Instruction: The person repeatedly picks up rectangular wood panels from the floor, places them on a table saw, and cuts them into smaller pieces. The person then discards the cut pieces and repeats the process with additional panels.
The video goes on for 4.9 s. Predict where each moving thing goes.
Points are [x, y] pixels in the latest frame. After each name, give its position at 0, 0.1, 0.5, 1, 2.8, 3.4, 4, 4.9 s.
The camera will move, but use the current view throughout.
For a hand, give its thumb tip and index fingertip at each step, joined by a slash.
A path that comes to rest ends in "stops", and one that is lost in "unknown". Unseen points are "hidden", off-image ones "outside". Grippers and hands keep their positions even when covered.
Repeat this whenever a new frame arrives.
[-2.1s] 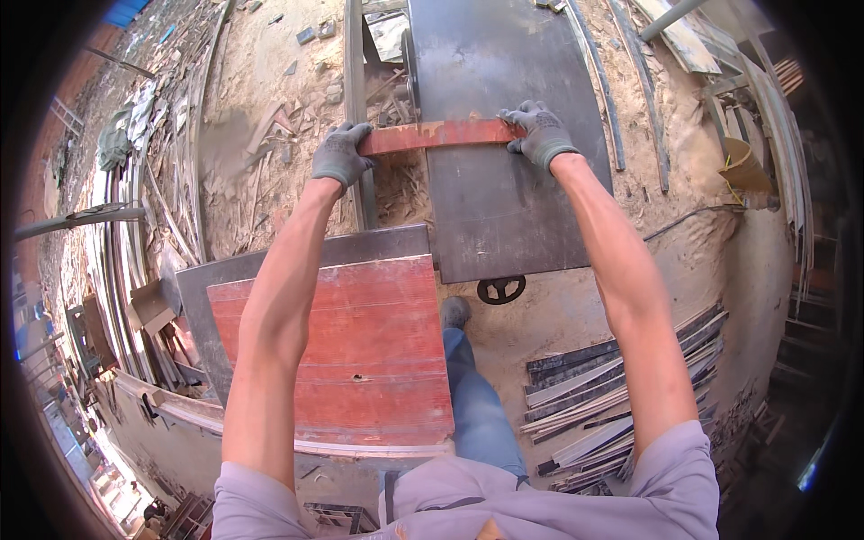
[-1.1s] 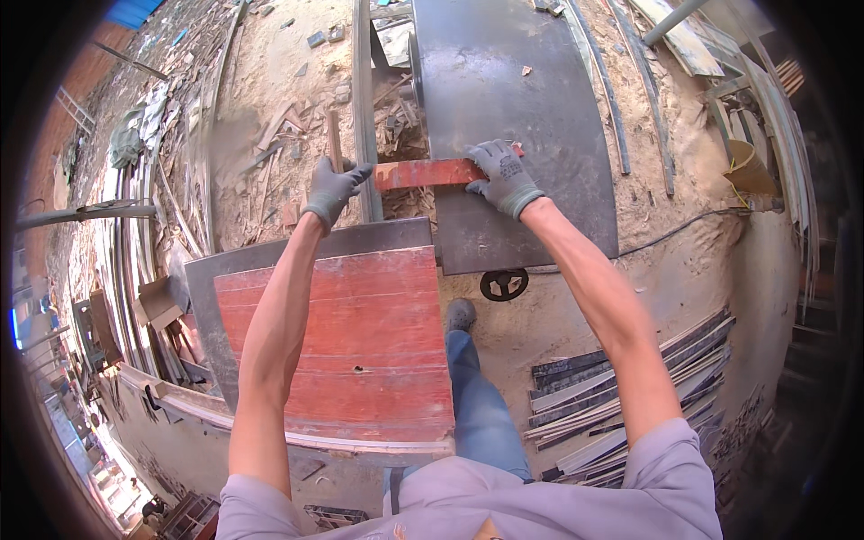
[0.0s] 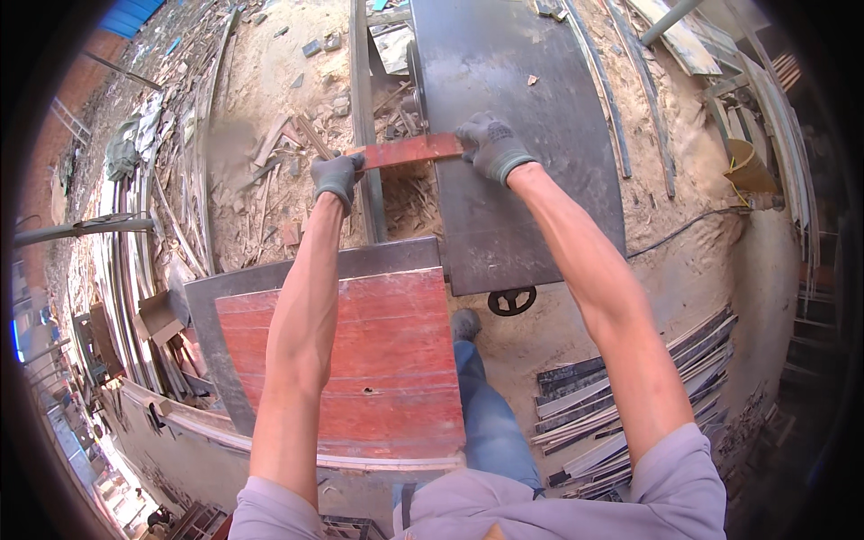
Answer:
red and grey plywood panel with a hole: [351, 367] [351, 367] [351, 367] [351, 367] [351, 367] [343, 375] outside [579, 488]
left hand: [356, 154]/[339, 153] [357, 153]/[338, 152] [352, 149]/[342, 152] [355, 143]/[347, 151] [379, 471]/[386, 458] [378, 532]/[383, 514] outside [475, 456]/[493, 441]
right hand: [470, 147]/[459, 136] [470, 145]/[459, 134] [468, 145]/[458, 133] [468, 140]/[460, 129] [684, 517]/[678, 518] [446, 393]/[451, 392] outside [613, 493]/[629, 477]

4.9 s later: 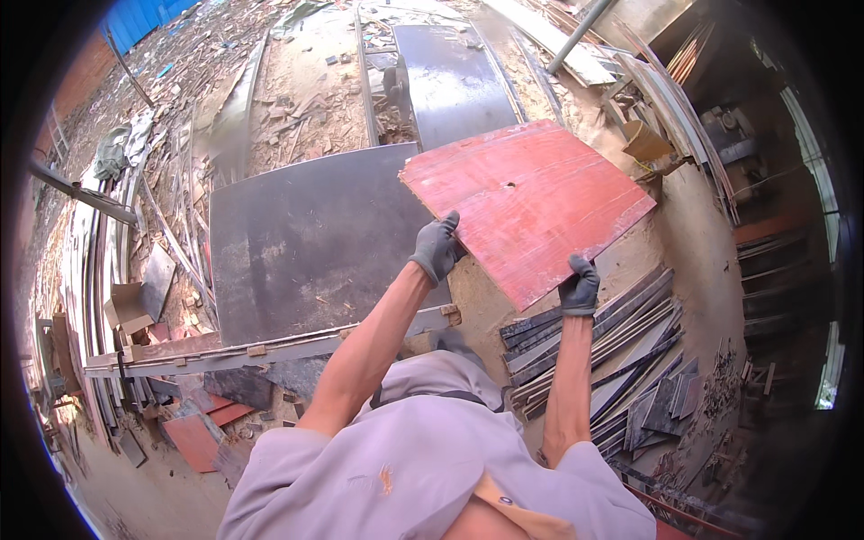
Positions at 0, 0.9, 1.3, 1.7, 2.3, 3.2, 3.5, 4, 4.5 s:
red and grey plywood panel with a hole: [527, 202] [503, 114] [491, 100] [492, 96] [490, 99] [496, 112] [491, 114] [487, 177] [384, 150]
left hand: [454, 210]/[463, 212] [459, 145]/[464, 152] [446, 129]/[447, 134] [449, 126]/[448, 131] [430, 138]/[433, 137] [424, 140]/[422, 136] [439, 116]/[437, 120] [493, 202]/[479, 194] [451, 162]/[430, 145]
right hand: [572, 260]/[577, 246] [539, 127]/[543, 128] [525, 112]/[528, 114] [524, 112]/[526, 113] [516, 116]/[522, 119] [513, 128]/[516, 138] [502, 134]/[503, 144] [559, 226]/[545, 223] [444, 228]/[430, 247]

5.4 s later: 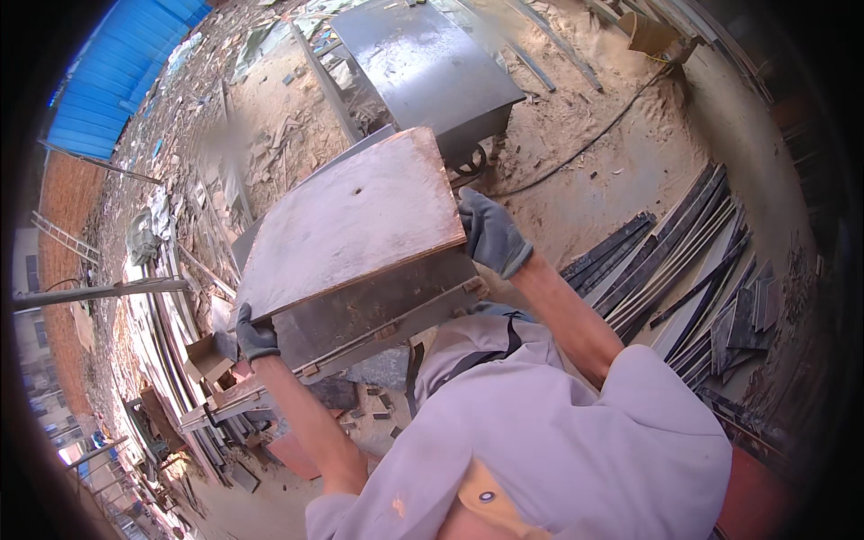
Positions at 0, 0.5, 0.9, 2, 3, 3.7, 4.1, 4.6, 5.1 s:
red and grey plywood panel with a hole: [354, 219] [356, 201] [376, 229] [319, 276] [242, 326] [240, 332] [240, 332] hidden hidden
left hand: [244, 303]/[246, 296] [248, 322]/[253, 313] [331, 326]/[337, 323] [283, 334]/[276, 337] [230, 372]/[224, 373] [359, 509]/[355, 510] [373, 501]/[377, 500] stops
right hand: [460, 190]/[437, 199] [475, 153]/[443, 153] [498, 219]/[498, 217] [430, 264]/[433, 262] [315, 335]/[319, 324] [343, 420]/[346, 411] [362, 455]/[367, 453] [350, 433]/[355, 421] [360, 410]/[368, 407]

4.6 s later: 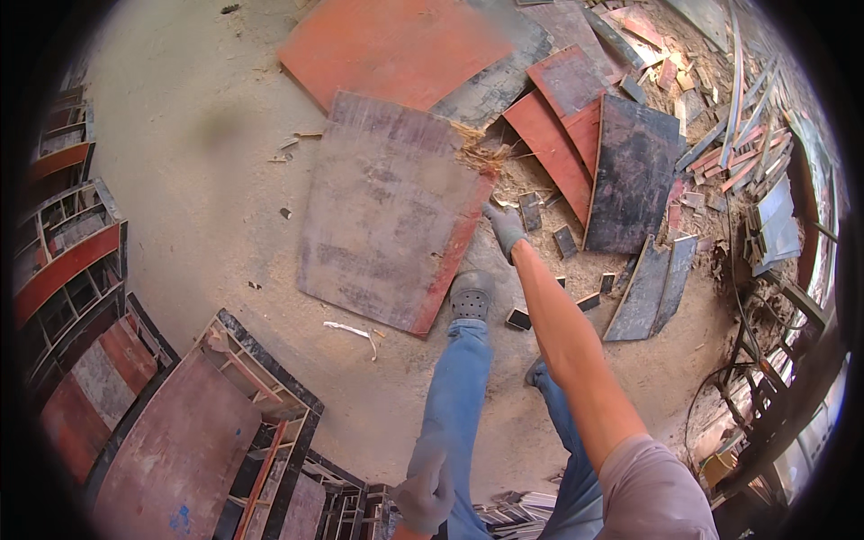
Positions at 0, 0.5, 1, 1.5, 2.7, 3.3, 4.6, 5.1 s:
speckled dark board with a broken edge: [637, 294] [637, 294] [637, 294] [628, 289] [631, 342] [666, 304] stops
black plywood panel: [632, 173] [632, 173] [632, 173] [632, 173] [632, 173] [632, 173] [688, 454] [754, 478]
left hand: [443, 469]/[441, 458] [448, 461]/[449, 449] [434, 474]/[420, 452] [466, 467]/[450, 468] [487, 459]/[487, 450] [481, 466]/[479, 455] [626, 500]/[624, 489] outside/[728, 536]
right hand: [482, 204]/[501, 207] [558, 245]/[557, 257] [598, 272]/[601, 282] [598, 305]/[632, 306] [673, 374]/[677, 365] [624, 265]/[639, 260] outside/[648, 536] outside/[718, 533]

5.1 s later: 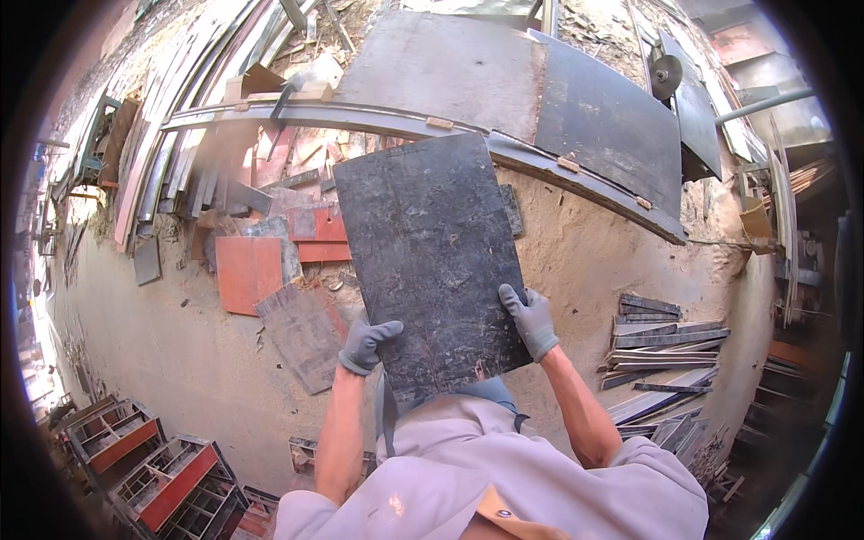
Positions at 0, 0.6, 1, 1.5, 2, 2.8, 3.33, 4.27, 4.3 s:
black plywood panel: [429, 259] [574, 219] [602, 133] [559, 119] [562, 127] [561, 127] [579, 113] stops
left hand: [397, 322]/[397, 303] [508, 202]/[509, 196] [544, 138]/[527, 126] [544, 150]/[529, 135] [545, 158]/[526, 142] [555, 168]/[534, 152] [430, 378]/[424, 380] [286, 373]/[295, 376] [283, 372]/[290, 375]
right hand: [501, 288]/[501, 298] [631, 260]/[617, 278] [649, 149]/[644, 166] [603, 134]/[604, 153] [597, 140]/[604, 158] [590, 148]/[602, 156] [558, 257]/[565, 266] [284, 273]/[291, 266] [282, 273]/[290, 265]

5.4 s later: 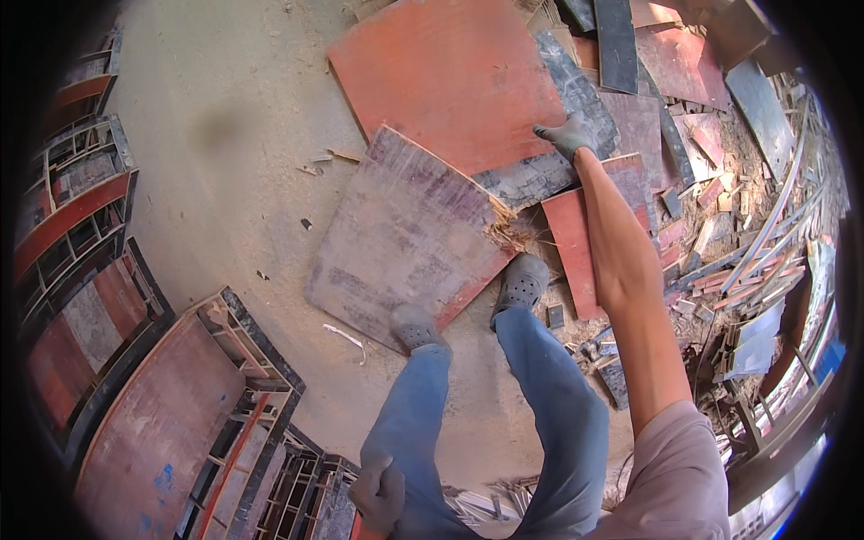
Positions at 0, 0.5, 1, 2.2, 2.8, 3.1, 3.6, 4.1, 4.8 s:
faded orange plywood panel: [452, 81] [363, 37] outside outside [683, 524] [684, 523] [687, 515] [687, 507] outside
left hand: [395, 477]/[391, 467] [423, 490]/[395, 461] outside outside/[687, 535] [671, 529]/[687, 516] [670, 528]/[688, 515] [667, 526]/[684, 514] [667, 522]/[681, 509] outside
right hand: [541, 134]/[570, 121] [480, 231]/[505, 220] outside outside [655, 527]/[643, 525] [658, 530]/[647, 528] [659, 527]/[648, 526] [656, 519]/[652, 514] outside

